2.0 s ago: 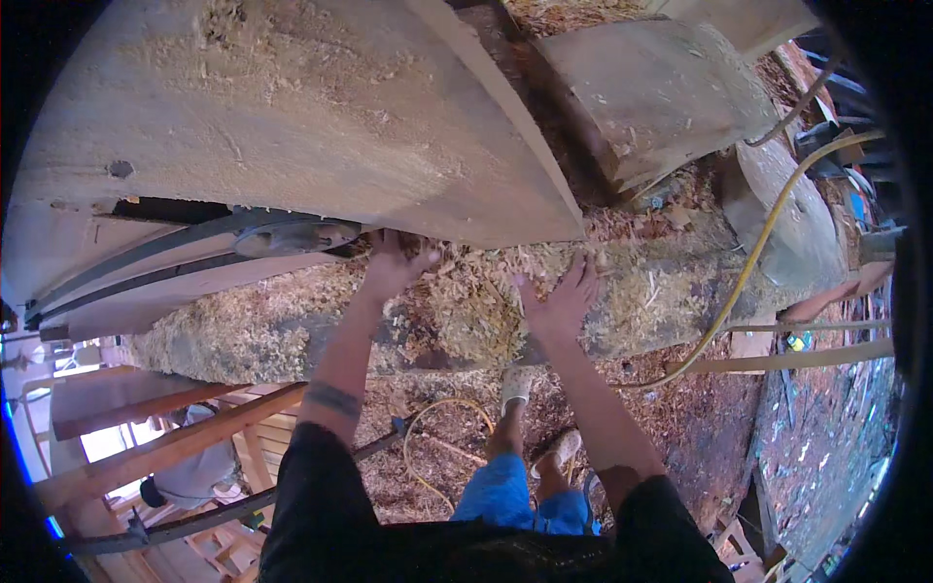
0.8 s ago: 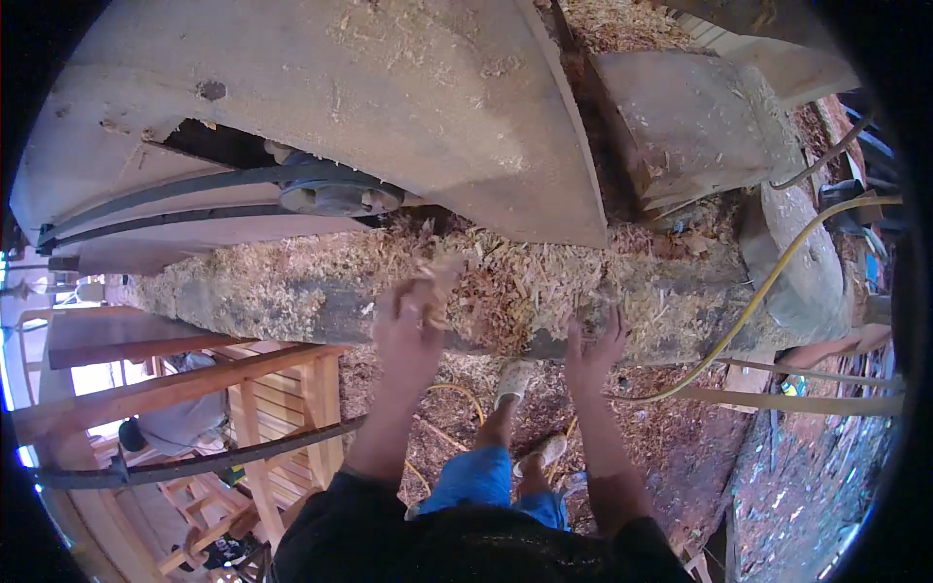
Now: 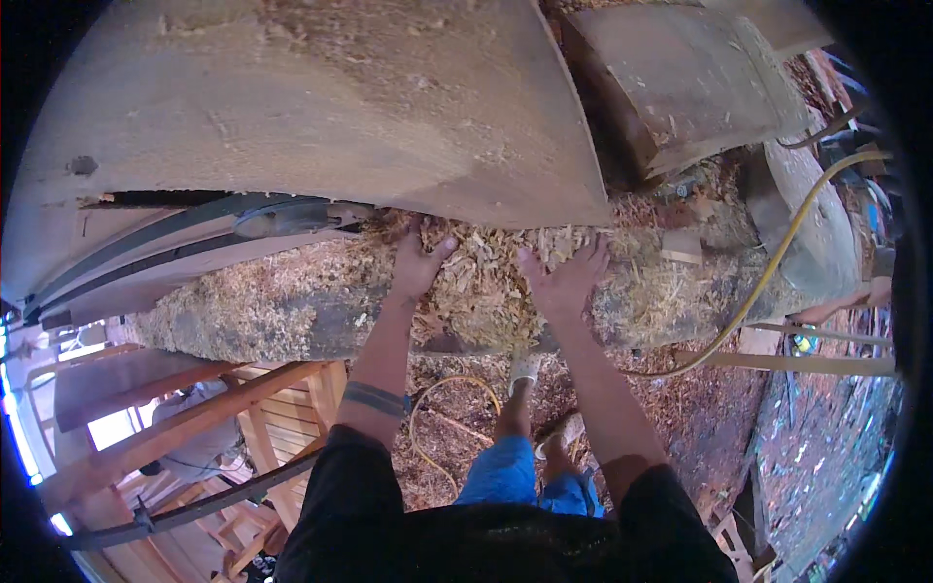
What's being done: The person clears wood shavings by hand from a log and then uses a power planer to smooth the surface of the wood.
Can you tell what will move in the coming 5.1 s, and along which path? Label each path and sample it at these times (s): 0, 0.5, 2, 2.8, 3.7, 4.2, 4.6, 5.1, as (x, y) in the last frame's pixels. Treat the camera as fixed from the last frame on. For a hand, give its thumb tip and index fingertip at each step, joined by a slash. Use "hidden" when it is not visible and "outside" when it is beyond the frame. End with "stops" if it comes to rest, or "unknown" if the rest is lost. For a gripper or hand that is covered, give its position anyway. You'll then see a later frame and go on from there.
bunch of wood shavings: (481, 280) (465, 267) outside outside outside outside outside outside
left hand: (456, 241)/(419, 210) (422, 269)/(421, 252) outside outside outside outside outside outside
right hand: (520, 256)/(598, 230) (436, 288)/(502, 250) outside outside outside outside outside outside

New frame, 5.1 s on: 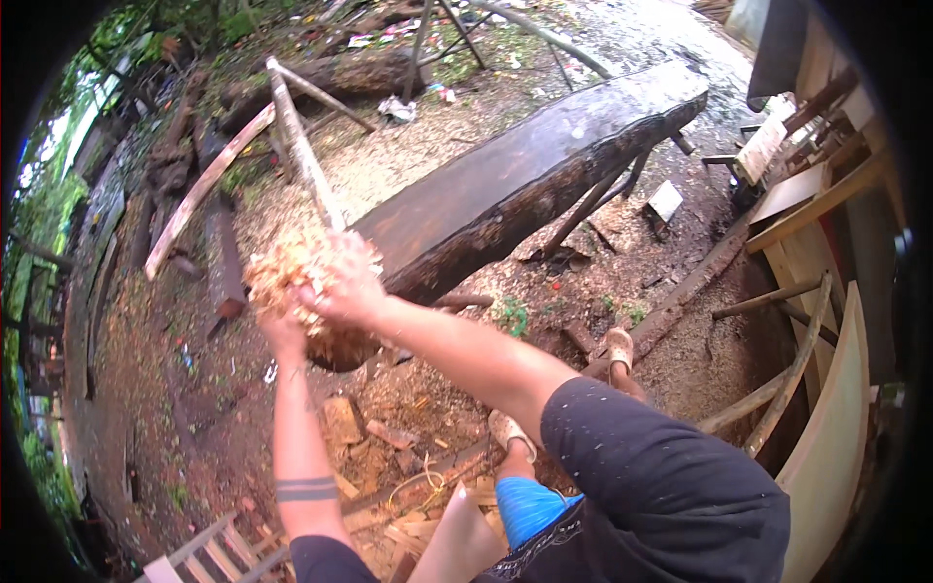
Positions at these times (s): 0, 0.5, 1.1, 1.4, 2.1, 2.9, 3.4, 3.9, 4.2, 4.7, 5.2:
bunch of wood shavings: (303, 273) (335, 252) (625, 82) (604, 90) (573, 131) (608, 101) (617, 81) (588, 96) (452, 171) (260, 329) (468, 193)
left hand: (293, 288)/(283, 274) (319, 273)/(303, 274) (638, 87)/(625, 70) (585, 105)/(579, 103) (553, 145)/(539, 145) (567, 141)/(561, 132) (652, 95)/(617, 71) (613, 125)/(577, 104) (497, 184)/(456, 163) (290, 327)/(249, 322) (501, 193)/(466, 201)
right hand: (302, 294)/(301, 262) (370, 246)/(369, 214) (632, 89)/(626, 77) (590, 85)/(580, 74) (584, 94)/(580, 85) (613, 107)/(606, 85) (636, 100)/(615, 89) (592, 122)/(573, 106) (461, 191)/(427, 179) (257, 332)/(240, 327) (494, 204)/(468, 199)

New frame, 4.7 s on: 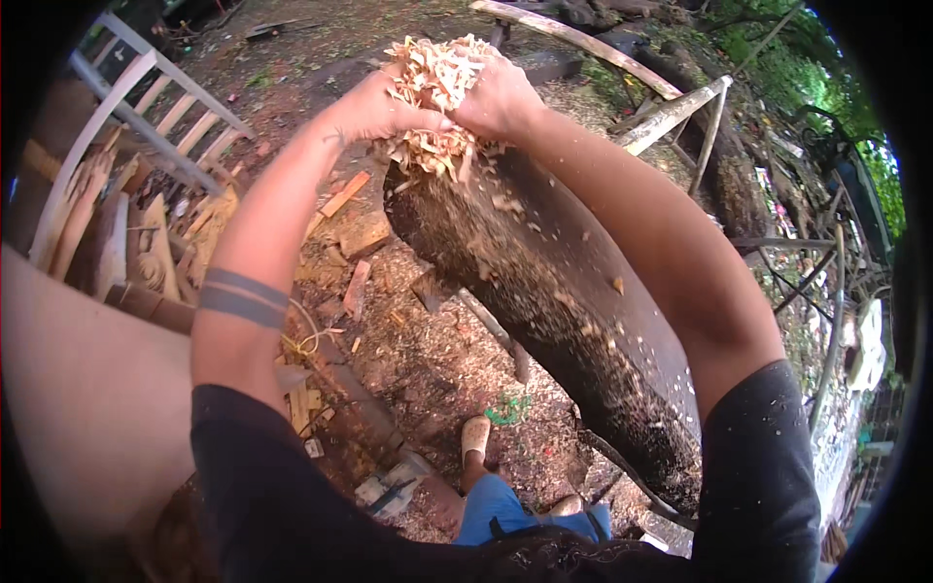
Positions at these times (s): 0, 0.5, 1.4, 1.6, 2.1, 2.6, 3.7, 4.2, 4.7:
bunch of wood shavings: (434, 99) (687, 375) (529, 157) (680, 314) (797, 527) (799, 544) (787, 559) (782, 551) (620, 302)
left hand: (445, 136)/(442, 86) (690, 423)/(674, 373) (521, 193)/(509, 168) (642, 349)/(644, 296) (786, 539)/(793, 532) (788, 555)/(799, 543) (776, 565)/(784, 564) (771, 557)/(778, 544) (551, 314)/(542, 282)
right hand: (427, 93)/(431, 73) (673, 416)/(681, 378) (533, 222)/(535, 161) (674, 390)/(700, 326) (778, 535)/(806, 515) (786, 551)/(804, 536) (774, 568)/(792, 554) (770, 557)/(790, 541) (658, 401)/(684, 348)

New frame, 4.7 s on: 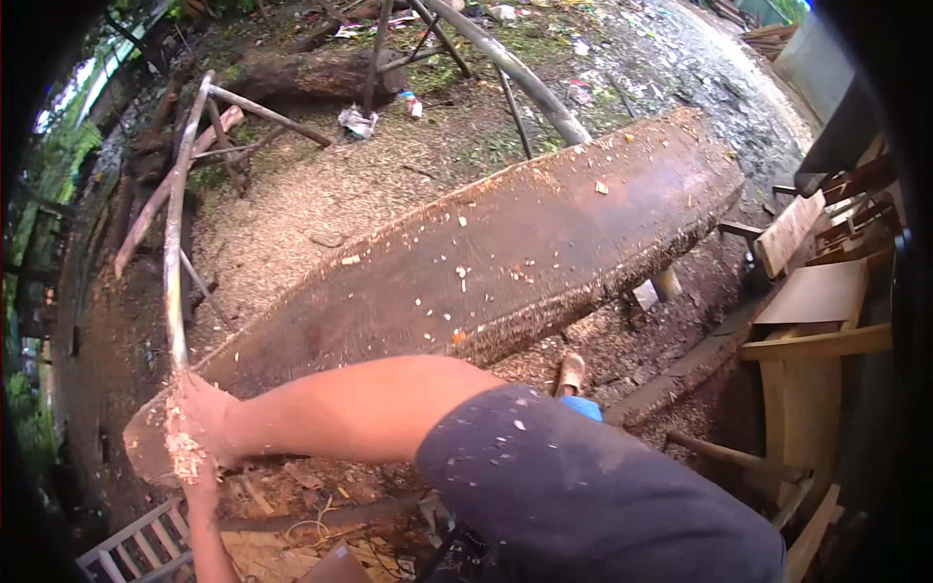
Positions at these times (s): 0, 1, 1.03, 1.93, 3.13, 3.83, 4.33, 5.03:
bunch of wood shavings: (185, 434) (517, 184) (466, 210) (565, 172) (149, 450) (638, 205) (141, 439) (250, 329)
left hand: (209, 453)/(203, 440) (549, 202)/(543, 178) (500, 233)/(495, 205) (567, 204)/(565, 166) (159, 459)/(148, 443) (619, 264)/(601, 204) (148, 443)/(146, 430) (257, 349)/(250, 318)
right hand: (216, 451)/(189, 424) (545, 206)/(526, 193) (493, 236)/(471, 222) (564, 200)/(546, 176) (168, 456)/(158, 446) (649, 249)/(635, 216) (159, 451)/(146, 438) (266, 358)/(254, 345)

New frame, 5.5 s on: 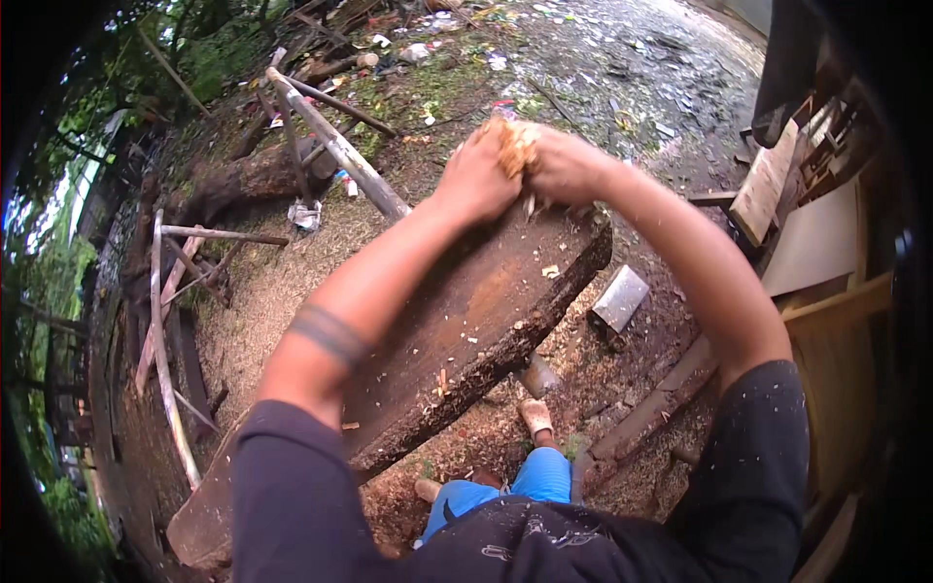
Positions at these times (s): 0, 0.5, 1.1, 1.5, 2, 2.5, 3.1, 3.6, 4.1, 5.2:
bunch of wood shavings: (513, 149) (264, 459) (320, 400) (586, 161) (221, 487) (172, 542) (426, 255) (422, 258) (169, 528) hidden
left hand: (504, 169)/(496, 129) (280, 467)/(282, 448) (342, 422)/(350, 409) (578, 199)/(584, 164) (238, 503)/(214, 474) (178, 538)/(169, 529) (411, 275)/(415, 224) (417, 297)/(417, 247) (173, 531)/(169, 521) (279, 526)/(289, 507)
right hand: (509, 177)/(491, 161) (274, 482)/(250, 466) (352, 416)/(328, 402) (591, 206)/(564, 175) (235, 504)/(213, 489) (184, 544)/(182, 540) (419, 278)/(392, 262) (412, 296)/(404, 274) (182, 528)/(180, 523) (337, 496)/(345, 495)

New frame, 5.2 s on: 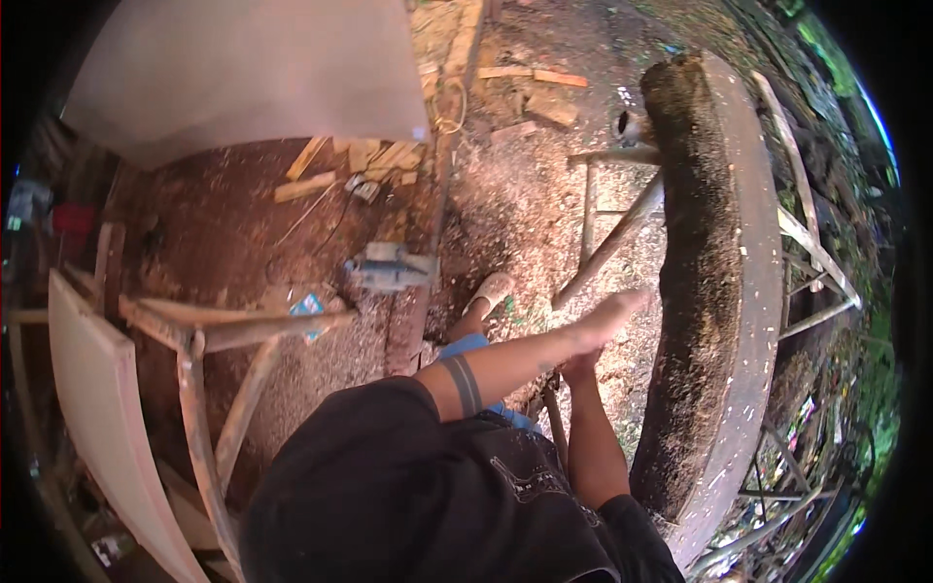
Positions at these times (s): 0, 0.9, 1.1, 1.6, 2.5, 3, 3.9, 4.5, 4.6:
gray electric power planer: (389, 270) (365, 269) (371, 268) (433, 203) outside outside outside outside outside
black planer power cord: hidden (260, 274) (260, 274) (430, 327) (480, 496) (466, 510) (506, 524) (496, 565) (511, 558)
left hand: (633, 289)/(627, 288) (385, 526)/(380, 534) (414, 523)/(411, 530) (411, 319)/(393, 296) (409, 350)/(404, 353) (401, 456)/(404, 445) (361, 502)/(358, 503) (379, 536)/(374, 535) (390, 531)/(384, 528)
right hand: (581, 316)/(569, 305) (372, 290)/(373, 270) (369, 291)/(370, 280) (436, 236)/(452, 219) outside outside outside outside outside

